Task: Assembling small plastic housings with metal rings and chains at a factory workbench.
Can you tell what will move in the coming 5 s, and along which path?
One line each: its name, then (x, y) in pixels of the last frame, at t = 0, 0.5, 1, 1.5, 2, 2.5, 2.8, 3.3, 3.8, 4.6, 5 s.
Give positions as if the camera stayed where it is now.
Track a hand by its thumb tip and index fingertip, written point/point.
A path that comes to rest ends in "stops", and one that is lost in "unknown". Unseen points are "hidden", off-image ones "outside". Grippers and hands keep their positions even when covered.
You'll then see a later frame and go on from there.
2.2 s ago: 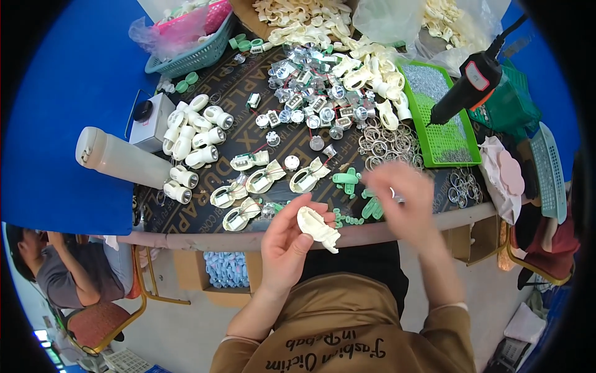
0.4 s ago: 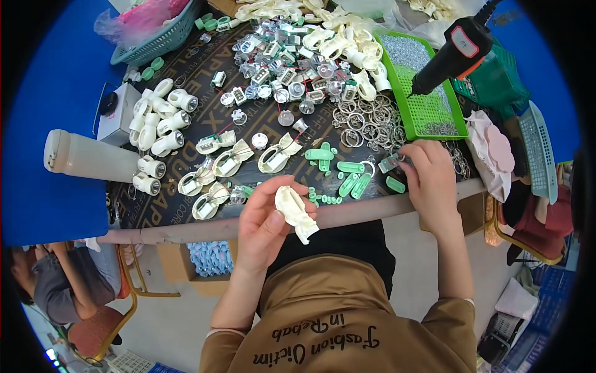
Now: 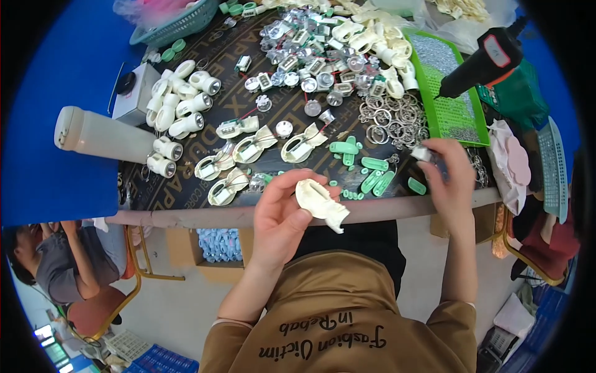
cream plastic housing half: (321, 205) (322, 219) (320, 222) (323, 226) (322, 225) (321, 226) (317, 222) (329, 240) (328, 230) (327, 212) (324, 203)
LED module with battery holder and reflector: (421, 154) (341, 211) (335, 213) (334, 215) (333, 210) (329, 218) (321, 220) (331, 236) (330, 223) (333, 197) (340, 193)
left hand: (308, 212)/(308, 170) (329, 237)/(316, 191) (329, 238)/(315, 196) (331, 243)/(316, 196) (325, 240)/(312, 193) (326, 239)/(314, 195) (323, 234)/(311, 193) (337, 247)/(326, 219) (317, 206)/(357, 214) (327, 219)/(340, 204) (330, 209)/(340, 193)
right hand: (426, 167)/(428, 149) (349, 223)/(343, 199) (343, 224)/(336, 200) (343, 224)/(343, 200) (344, 219)/(343, 200) (338, 226)/(338, 211) (336, 237)/(332, 211) (336, 238)/(336, 222) (351, 241)/(336, 231) (358, 184)/(349, 177) (363, 189)/(367, 181)

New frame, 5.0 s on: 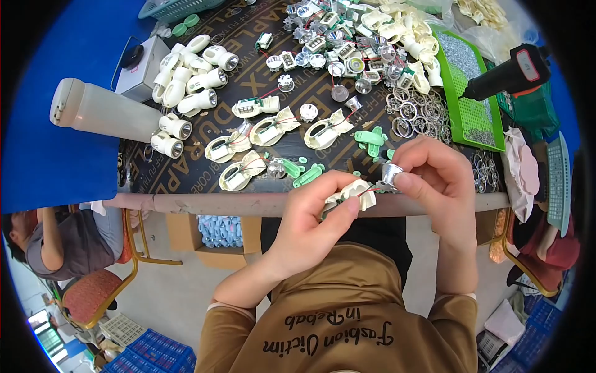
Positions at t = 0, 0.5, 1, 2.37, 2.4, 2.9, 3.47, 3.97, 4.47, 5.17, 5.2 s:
cream plastic housing half: (351, 195) (352, 190) (351, 191) (348, 206) (349, 206) (355, 239) (338, 260) (323, 215) (349, 188) (355, 182) (355, 182)
LED module with battery holder and reflector: (371, 186) (358, 192) (355, 196) (356, 204) (357, 204) (358, 239) (334, 252) (321, 206) (347, 180) (356, 191) (356, 190)
small green switch button: hidden hidden hidden hidden hidden hidden hidden hidden (384, 203) (357, 201) (357, 200)
left hand: (359, 203)/(368, 186) (360, 201)/(359, 177) (357, 211)/(351, 175) (350, 218)/(358, 183) (352, 219)/(359, 184) (363, 250)/(362, 223) (329, 260)/(341, 210) (304, 229)/(294, 193) (332, 212)/(319, 183) (344, 214)/(344, 201) (344, 214)/(343, 199)
right hand: (396, 184)/(400, 177) (388, 193)/(391, 183) (382, 194)/(385, 183) (388, 205)/(385, 195) (387, 205)/(384, 194) (370, 241)/(373, 220) (396, 214)/(397, 207) (390, 168)/(383, 160) (387, 206)/(397, 196) (377, 209)/(379, 196) (379, 210)/(379, 194)

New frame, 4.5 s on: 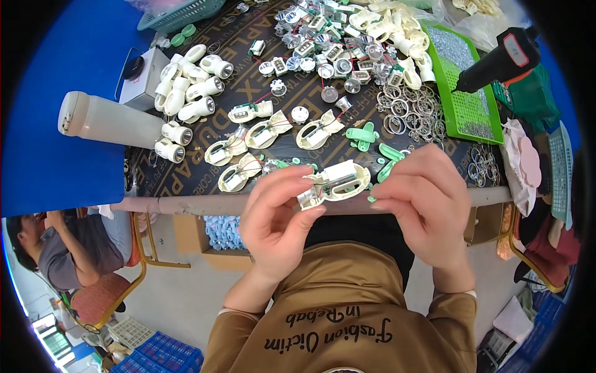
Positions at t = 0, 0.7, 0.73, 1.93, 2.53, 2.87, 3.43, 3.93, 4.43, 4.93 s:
cream plastic housing half: (337, 186) (342, 180) (342, 179) (350, 197) (349, 198) (342, 186) (367, 193) (361, 201) (358, 195) (335, 242)
LED module with battery holder and reflector: (335, 178) (344, 188) (344, 187) (349, 192) (349, 193) (341, 180) (356, 191) (335, 196) hidden hidden
small green switch button: (372, 199) (345, 198) (345, 197) hidden hidden hidden hidden hidden hidden hidden
cream plastic housing cover: hidden hidden hidden outside outside (435, 139) (398, 187) (361, 190) (358, 186) (339, 240)
left hand: (322, 209)/(308, 182) (334, 211)/(331, 197) (335, 210)/(331, 196) (329, 212)/(330, 193) (328, 213)/(328, 193) (321, 202)/(317, 181) (349, 216)/(327, 162) (347, 219)/(315, 164) (344, 210)/(341, 183) (350, 263)/(359, 213)
right hand: (375, 202)/(383, 191) (365, 205)/(365, 192) (367, 205)/(365, 190) outside outside (455, 146)/(448, 130) (433, 195)/(434, 177) (391, 198)/(383, 178) (374, 206)/(366, 175) (364, 234)/(353, 221)

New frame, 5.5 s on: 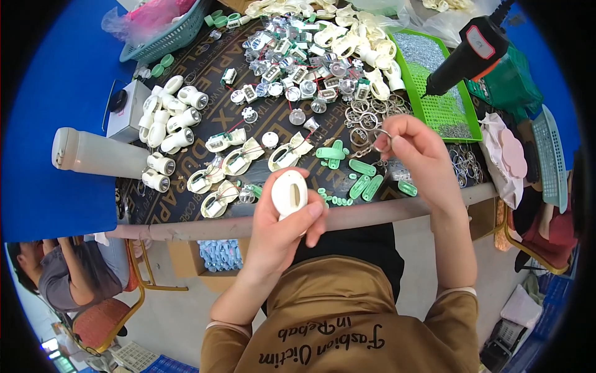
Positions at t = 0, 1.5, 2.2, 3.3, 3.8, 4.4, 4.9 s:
cream plastic housing half: (285, 197) (292, 202) (315, 223) (315, 228) (312, 229) (315, 222) (320, 231)
cream plastic housing cover: (292, 194) (300, 200) (309, 232) (310, 238) (315, 239) (313, 231) (319, 225)
metal key ring with chain: (383, 142) (340, 216) (332, 223) (334, 230) (339, 229) (336, 222) (345, 227)
left hand: (318, 205)/(305, 172) (334, 217)/(311, 173) (304, 251)/(331, 195) (304, 264)/(325, 205) (321, 260)/(323, 205) (318, 244)/(321, 207) (334, 240)/(326, 205)
right hand: (390, 140)/(389, 143) (349, 218)/(351, 211) (344, 233)/(347, 220) (352, 235)/(351, 230) (352, 233)/(355, 232) (349, 232)/(354, 231) (342, 235)/(342, 207)

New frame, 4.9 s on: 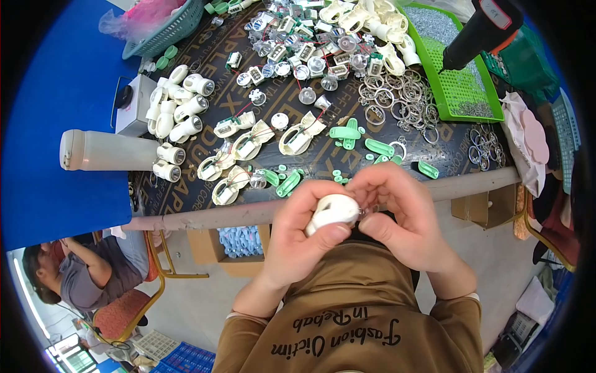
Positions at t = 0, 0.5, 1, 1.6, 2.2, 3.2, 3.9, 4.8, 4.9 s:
cream plastic housing half: (333, 217) (354, 211) (349, 223) (360, 206) (335, 193) (162, 101) hidden hidden hidden
LED module with battery holder and reflector: hidden (367, 203) (364, 218) (381, 189) hidden hidden hidden hidden hidden
cream plastic housing cover: (332, 211) (354, 197) (348, 212) (354, 200) (334, 189) (161, 97) hidden hidden hidden
cream housing half with wired LED module: (301, 134) (301, 134) (301, 134) (301, 134) (301, 134) (301, 134) (301, 134) (335, 227) (340, 225)
left hand: (348, 227)/(340, 189) (338, 226)/(332, 185) (333, 231)/(328, 194) (365, 222)/(353, 180) (326, 208)/(316, 181) (172, 112)/(158, 100) (169, 84)/(158, 74) (330, 227)/(346, 194) (348, 240)/(361, 212)
right hand: (357, 221)/(356, 191) (371, 217)/(371, 178) (357, 229)/(356, 192) (379, 205)/(366, 166) (385, 194)/(377, 175) (414, 173)/(411, 169) (410, 176)/(407, 174) (358, 206)/(332, 199) (365, 215)/(337, 201)

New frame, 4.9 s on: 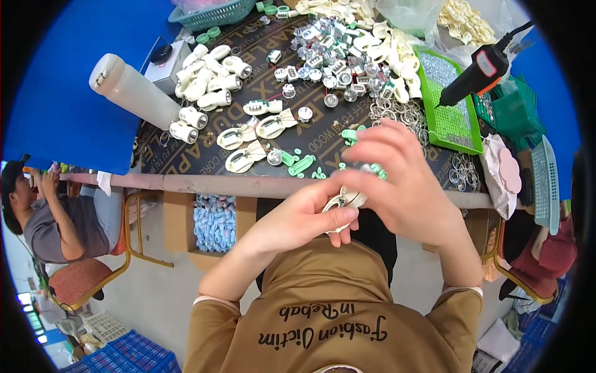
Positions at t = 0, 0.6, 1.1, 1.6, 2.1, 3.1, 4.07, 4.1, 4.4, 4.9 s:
cream housing half with wired LED module: (343, 206) (337, 220) (337, 210) (342, 213) (344, 217) (343, 235) (300, 202) (296, 196) (288, 177) (335, 184)
left hand: (354, 212)/(363, 195) (344, 235)/(353, 211) (343, 210)/(345, 206) (344, 224)/(343, 197) (347, 231)/(342, 196) (351, 246)/(346, 224) (283, 213)/(285, 193) (278, 209)/(278, 187) (274, 195)/(264, 171) (320, 209)/(313, 183)
right hand: (369, 194)/(353, 173) (376, 193)/(366, 192) (368, 201)/(371, 195) (365, 207)/(369, 201) (361, 210)/(368, 206) (357, 240)/(367, 226) (362, 171)/(354, 165) (363, 171)/(353, 165) (358, 171)/(350, 167) (362, 200)/(363, 190)

